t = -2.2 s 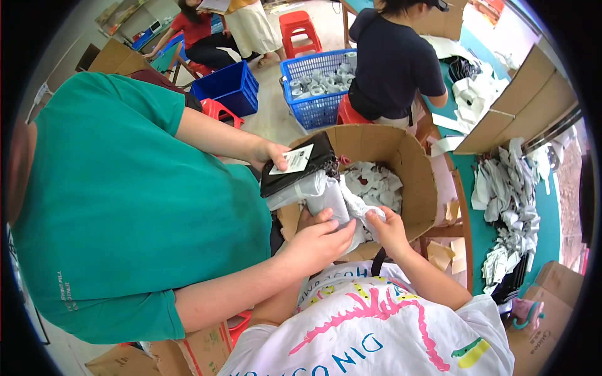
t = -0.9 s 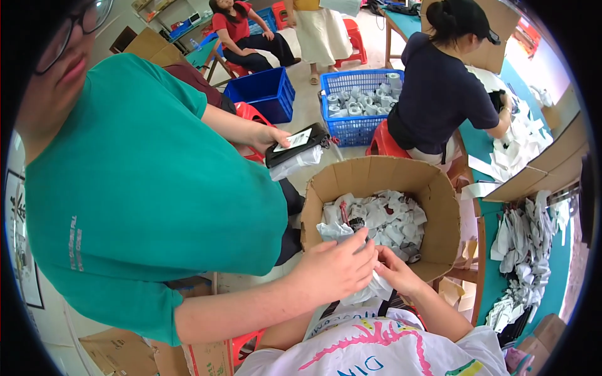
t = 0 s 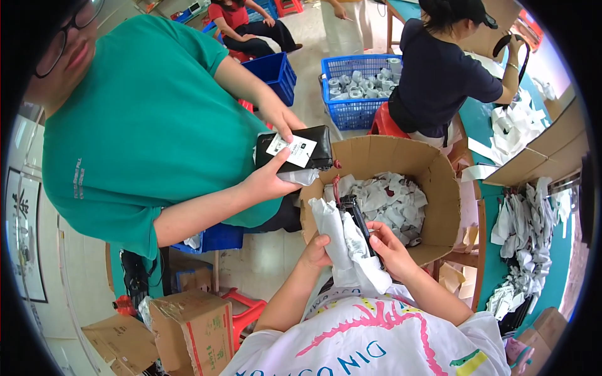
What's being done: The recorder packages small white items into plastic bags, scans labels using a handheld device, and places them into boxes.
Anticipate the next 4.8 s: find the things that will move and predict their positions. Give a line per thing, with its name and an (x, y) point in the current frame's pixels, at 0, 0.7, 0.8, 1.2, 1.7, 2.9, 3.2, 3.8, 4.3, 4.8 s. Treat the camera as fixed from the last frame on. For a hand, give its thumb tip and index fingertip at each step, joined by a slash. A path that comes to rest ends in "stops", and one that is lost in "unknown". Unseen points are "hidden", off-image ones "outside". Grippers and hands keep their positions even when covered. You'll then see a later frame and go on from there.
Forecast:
black zip pouch with paper-wrapped strap: (350, 241) (317, 237) (311, 244) (316, 246) (325, 243) (351, 232) (340, 233) (350, 224) (356, 222) (360, 242)
left hand: (324, 238)/(346, 222) (307, 214)/(329, 209) (306, 212)/(323, 206) (305, 227)/(321, 223) (307, 219)/(332, 201) (319, 232)/(339, 198) (315, 208)/(343, 189) (318, 237)/(340, 202) (328, 247)/(347, 217) (346, 255)/(355, 232)
right hand: (370, 237)/(364, 228) (357, 244)/(356, 221) (349, 258)/(348, 236) (342, 271)/(341, 245) (349, 262)/(344, 244) (386, 259)/(393, 248) (373, 266)/(374, 256) (383, 241)/(382, 209) (368, 242)/(370, 232) (381, 248)/(373, 245)

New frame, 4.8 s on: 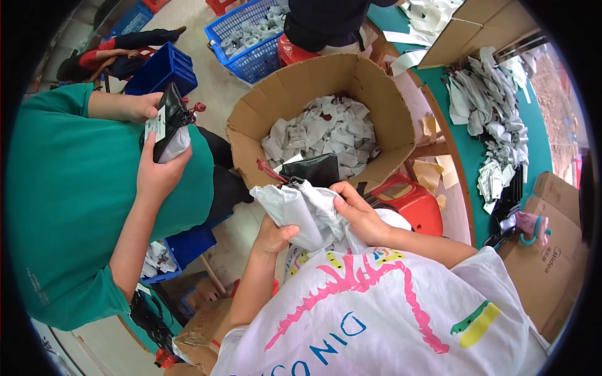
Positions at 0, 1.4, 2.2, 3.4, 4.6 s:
black zip pouch with paper-wrapped strap: (306, 202) (287, 178) (317, 180) (293, 208) (269, 188)
left hand: (296, 226)/(297, 192) (280, 187)/(281, 165) (339, 225)/(289, 169) (288, 218)/(292, 228) (282, 201)/(259, 191)
right hand: (334, 199)/(323, 198) (305, 167)/(306, 154) (330, 195)/(324, 158) (323, 203)/(319, 159) (293, 199)/(276, 165)

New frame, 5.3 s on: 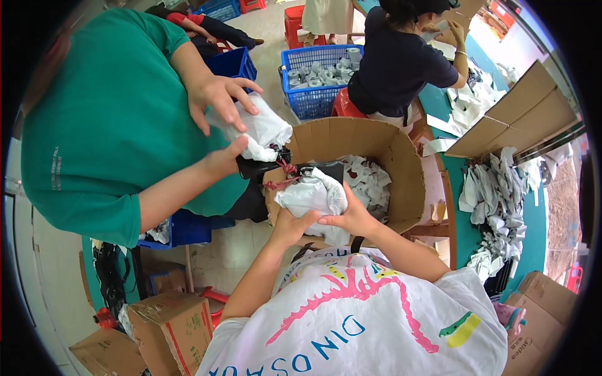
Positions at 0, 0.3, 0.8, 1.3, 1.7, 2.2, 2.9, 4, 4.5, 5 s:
black zip pouch with paper-wrapped strap: (313, 195) (329, 225) (335, 222) (325, 205) (320, 193) (320, 193) (330, 187) (355, 186) (354, 199) (343, 198)
left hand: (314, 214)/(310, 187) (305, 247)/(309, 188) (308, 216)/(314, 176) (299, 189)/(310, 182) (315, 184)/(314, 170) (328, 191)/(320, 174) (322, 192)/(316, 162) (333, 192)/(332, 181) (327, 215)/(319, 205) (318, 203)/(319, 199)
right hand: (321, 224)/(324, 182) (343, 245)/(323, 209) (336, 245)/(333, 206) (336, 209)/(339, 187) (350, 184)/(342, 172) (342, 194)/(332, 189) (335, 205)/(342, 174) (368, 203)/(356, 170) (369, 219)/(355, 179) (357, 219)/(344, 176)

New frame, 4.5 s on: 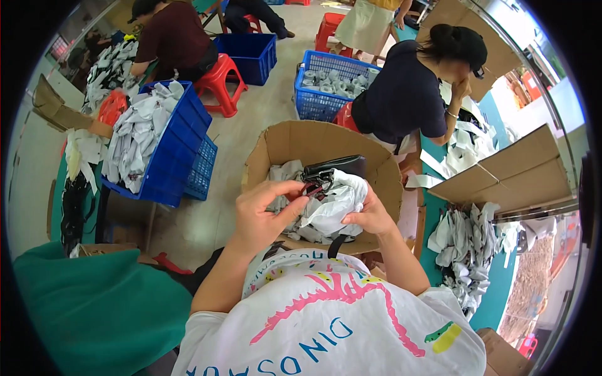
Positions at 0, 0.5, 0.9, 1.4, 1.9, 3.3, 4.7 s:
black zip pouch with paper-wrapped strap: (334, 196) (323, 192) (285, 182) (255, 183) (234, 206) (269, 192) (292, 193)
left hand: (303, 201)/(299, 188) (297, 190)/(299, 185) (269, 198)/(256, 169) (228, 206)/(217, 167) (236, 220)/(226, 200) (281, 206)/(270, 186) (264, 176)/(258, 160)
right hand: (342, 222)/(340, 179) (331, 217)/(330, 173) (291, 206)/(301, 171) (260, 207)/(275, 175) (248, 226)/(250, 196) (278, 219)/(276, 190) (314, 215)/(286, 192)

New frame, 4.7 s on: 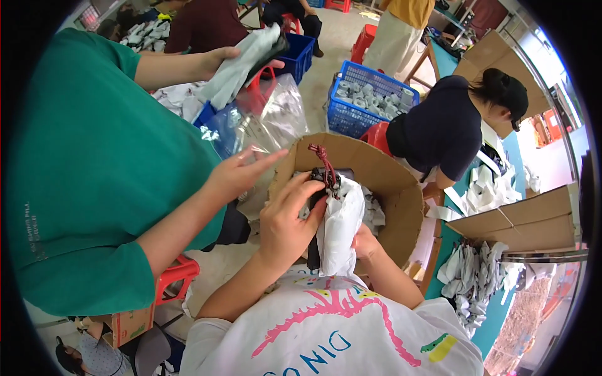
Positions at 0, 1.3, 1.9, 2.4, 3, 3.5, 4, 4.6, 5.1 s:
black zip pouch with paper-wrapped strap: (339, 218) (321, 249) (323, 244) (312, 236) (305, 233) (309, 223) (307, 218) (314, 221) (316, 223)
left hand: (317, 199)/(316, 183) (294, 244)/(296, 240) (293, 253)/(289, 214) (319, 237)/(308, 219) (319, 241)/(310, 223) (314, 219)/(311, 203) (304, 201)/(302, 193) (319, 224)/(314, 202) (322, 224)/(316, 201)
right hand: (354, 242)/(326, 212) (326, 283)/(318, 244) (328, 274)/(324, 235) (316, 259)/(320, 226) (314, 241)/(322, 229) (318, 238)/(322, 215) (312, 230)/(309, 206) (318, 244)/(317, 218) (319, 243)/(316, 219)

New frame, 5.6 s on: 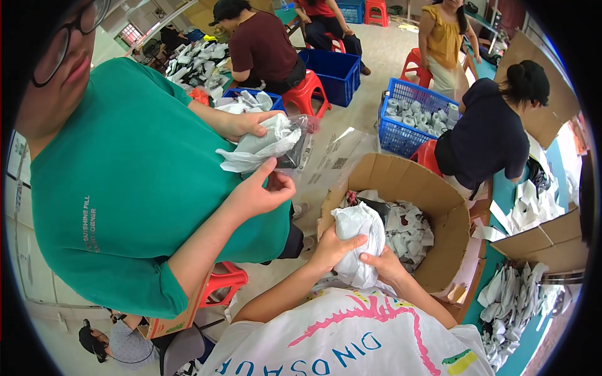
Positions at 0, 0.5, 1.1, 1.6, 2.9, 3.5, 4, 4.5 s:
black zip pouch with paper-wrapped strap: (359, 238) (360, 237) (362, 237) (364, 236) (367, 236) (321, 277) (187, 330) (154, 322)

